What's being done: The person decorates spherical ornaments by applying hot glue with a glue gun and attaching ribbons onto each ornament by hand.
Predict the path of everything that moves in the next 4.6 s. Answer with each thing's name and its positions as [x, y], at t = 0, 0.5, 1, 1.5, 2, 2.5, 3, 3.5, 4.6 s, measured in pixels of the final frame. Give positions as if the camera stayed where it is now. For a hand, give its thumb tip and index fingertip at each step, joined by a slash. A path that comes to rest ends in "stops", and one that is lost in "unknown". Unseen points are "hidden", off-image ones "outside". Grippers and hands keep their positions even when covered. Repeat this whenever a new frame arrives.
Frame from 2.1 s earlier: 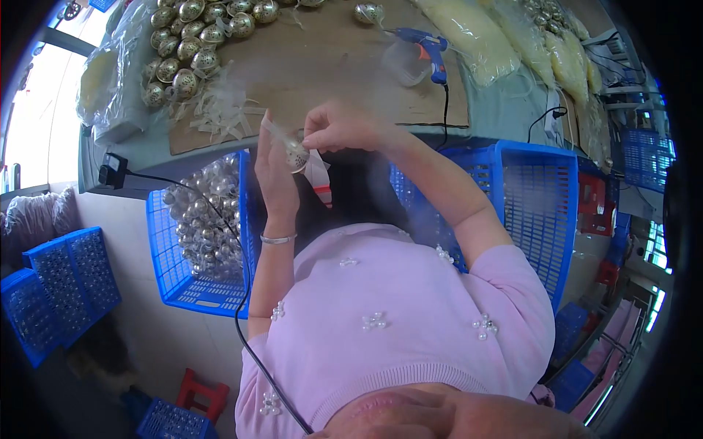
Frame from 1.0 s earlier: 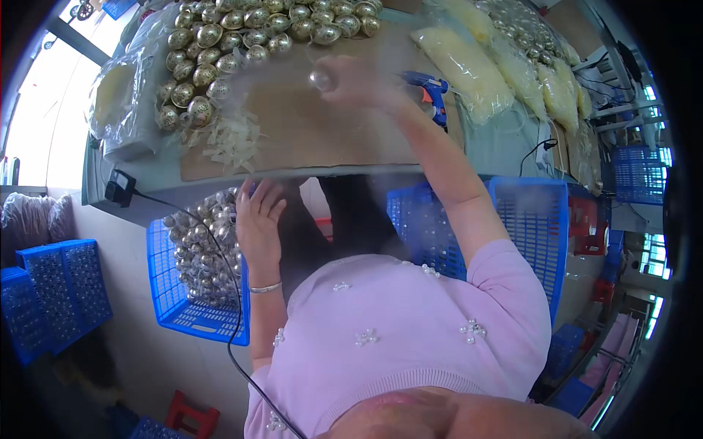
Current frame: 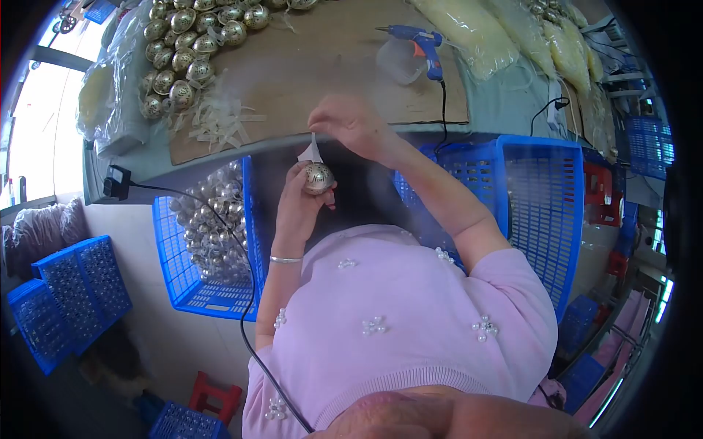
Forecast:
blue hot glue gun: [424, 43] [424, 43] [424, 43] [423, 41] [370, 114] [319, 157] [324, 152] [415, 48] [417, 42]
gold ball ornament: [316, 178] [301, 162] [315, 161] [285, 168] [261, 174] [257, 175] [263, 172] [258, 175] [240, 179]
left hand: [302, 171]/[310, 162] [291, 160]/[285, 133] [310, 152]/[280, 126] [289, 153]/[250, 130] [234, 158]/[235, 139] [228, 158]/[235, 137] [230, 159]/[236, 138] [219, 171]/[223, 144] [209, 179]/[220, 146]
right hand: [316, 126]/[316, 123] [308, 164]/[309, 161] [319, 158]/[317, 151] [424, 62]/[436, 64] [359, 148]/[355, 138] [314, 181]/[312, 172] [320, 177]/[319, 170] [414, 63]/[416, 62] [272, 107]/[278, 107]

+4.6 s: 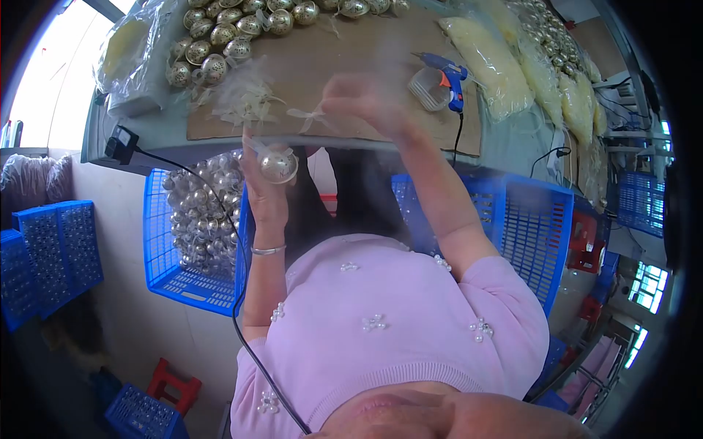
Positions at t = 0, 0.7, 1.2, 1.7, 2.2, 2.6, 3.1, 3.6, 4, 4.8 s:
gold ball ornament: [278, 166] [303, 155] [267, 174] [202, 212] hidden hidden hidden hidden hidden hidden
gold ball ornament: hidden hidden hidden hidden hidden [374, 4] [337, 97] [327, 161] [330, 176] [340, 173]
sheer ribbon bow: [310, 116] [307, 143] [275, 165] hidden hidden hidden hidden hidden hidden hidden
sheer ribbon bow: hidden hidden hidden [326, 67] [325, 81] stops
left hand: [237, 159]/[248, 129] [286, 133]/[277, 112] [236, 161]/[240, 142] [184, 217]/[193, 203] [223, 191]/[212, 185] [255, 169]/[254, 159] [318, 84]/[332, 73] [327, 150]/[335, 140] [319, 167]/[326, 156] [327, 159]/[313, 128]
right hand: [321, 104]/[324, 105] [311, 132]/[315, 135] [278, 123]/[277, 111] [334, 64]/[327, 57] [360, 6]/outside [345, 16]/outside [328, 113]/[336, 77] [360, 117]/[355, 115] [362, 146]/[359, 147] [350, 166]/[352, 163]

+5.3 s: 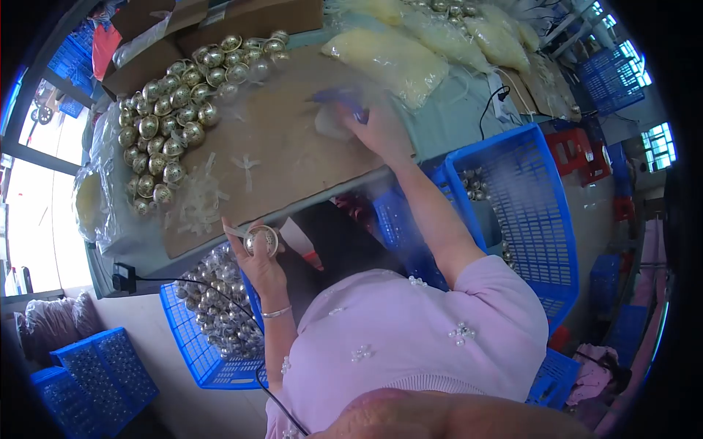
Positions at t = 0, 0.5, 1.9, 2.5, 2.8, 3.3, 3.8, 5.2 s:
blue hot glue gun: [346, 102] [344, 134] [297, 205] [346, 93] [352, 96] stops
gold ball ornament: [260, 240] [243, 252] [248, 237] [239, 252] [238, 254] [251, 243] [261, 243] hidden
gold ball ornament: [163, 194] [163, 194] [163, 194] [163, 194] [163, 194] [163, 194] [163, 194] [148, 186]
sheer ribbon bow: [246, 168] [246, 168] [246, 168] [246, 168] [241, 164] [248, 238] [258, 236] hidden
left hand: [261, 230]/[225, 218] [233, 242]/[208, 233] [212, 235]/[213, 217] [207, 253]/[206, 232] [207, 257]/[205, 238] [210, 249]/[221, 214] [246, 233]/[228, 214] [185, 158]/[161, 160]
right hand: [355, 120]/[368, 111] [342, 168]/[331, 162] [298, 229]/[295, 218] [313, 117]/[327, 112] [245, 163]/[254, 162] [263, 236]/[261, 232] [266, 230]/[267, 226] [293, 216]/[293, 216]

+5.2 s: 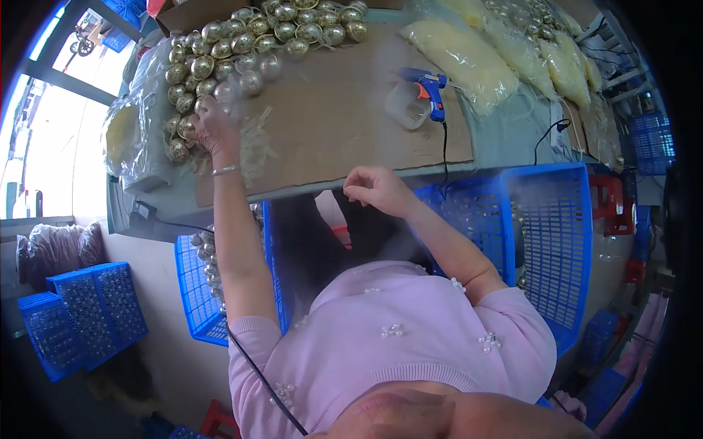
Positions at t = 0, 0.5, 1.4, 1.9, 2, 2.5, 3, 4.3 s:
blue hot glue gun: [429, 87] [429, 87] [429, 87] [429, 87] [429, 87] [429, 87] [429, 87] [339, 201]
gold ball ornament: [191, 127] [314, 172] [318, 220] [318, 212] [322, 214] [326, 213] [313, 208] [291, 212]
left hand: [237, 107]/[210, 103] [325, 170]/[310, 152] [309, 220]/[308, 205] [310, 206]/[297, 178] [314, 210]/[290, 184] [324, 209]/[296, 182] [317, 198]/[278, 176] [252, 205]/[251, 185]
right hand: [346, 192]/[346, 191] [344, 176]/[337, 156] [325, 190]/[321, 183] [331, 209]/[323, 198] [332, 205]/[326, 195] [337, 206]/[331, 196] [410, 133]/[421, 119] [336, 220]/[338, 214]

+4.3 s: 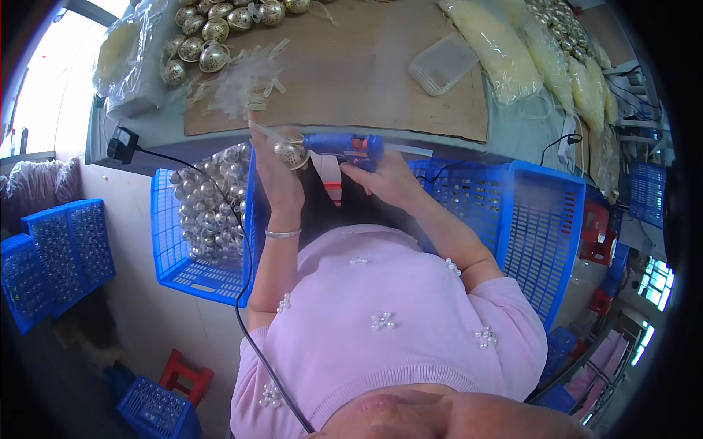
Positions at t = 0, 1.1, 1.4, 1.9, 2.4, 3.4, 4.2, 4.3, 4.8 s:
blue hot glue gun: [351, 147] [455, 57] stops
gold ball ornament: [290, 153] [275, 166] [268, 175] [280, 154] [311, 142] [218, 189] hidden hidden hidden
sheer ribbon bow: hidden hidden [267, 80] [311, 111] [317, 133] hidden hidden hidden hidden
left hand: [250, 135]/[252, 115] [238, 155]/[238, 136] [236, 165]/[235, 145] [245, 141]/[244, 118] [298, 125]/[281, 99] [202, 190]/[211, 176] [201, 119]/[195, 105] [196, 82]/[189, 73] [231, 40]/[210, 33]
right hand: [344, 166]/[345, 161] [352, 58]/[354, 54] [284, 87]/[277, 85] [312, 104]/[313, 102] [323, 134]/[326, 130] [511, 277]/[492, 216] [600, 330]/[651, 293] [607, 311]/[658, 248] [516, 152]/[493, 71]

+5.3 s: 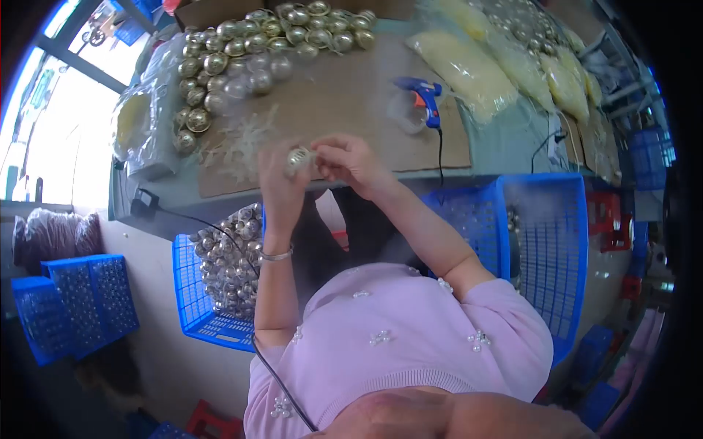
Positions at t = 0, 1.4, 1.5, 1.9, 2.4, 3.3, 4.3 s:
blue hot glue gun: [425, 94] [425, 94] [425, 94] [425, 94] [425, 94] [425, 94] [329, 197]
gold ball ornament: [299, 161] [283, 227] [290, 222] [320, 207] [315, 210] [316, 200] [285, 210]
left hand: [306, 163]/[297, 144] [276, 226]/[277, 212] [284, 220]/[283, 208] [309, 202]/[306, 191] [309, 207]/[306, 191] [319, 185]/[284, 166] [248, 199]/[256, 178]
right hand: [323, 152]/[317, 150] [281, 187]/[276, 180] [293, 187]/[288, 179] [333, 167]/[333, 162] [318, 175]/[317, 169] [418, 123]/[425, 120] [331, 219]/[328, 215]

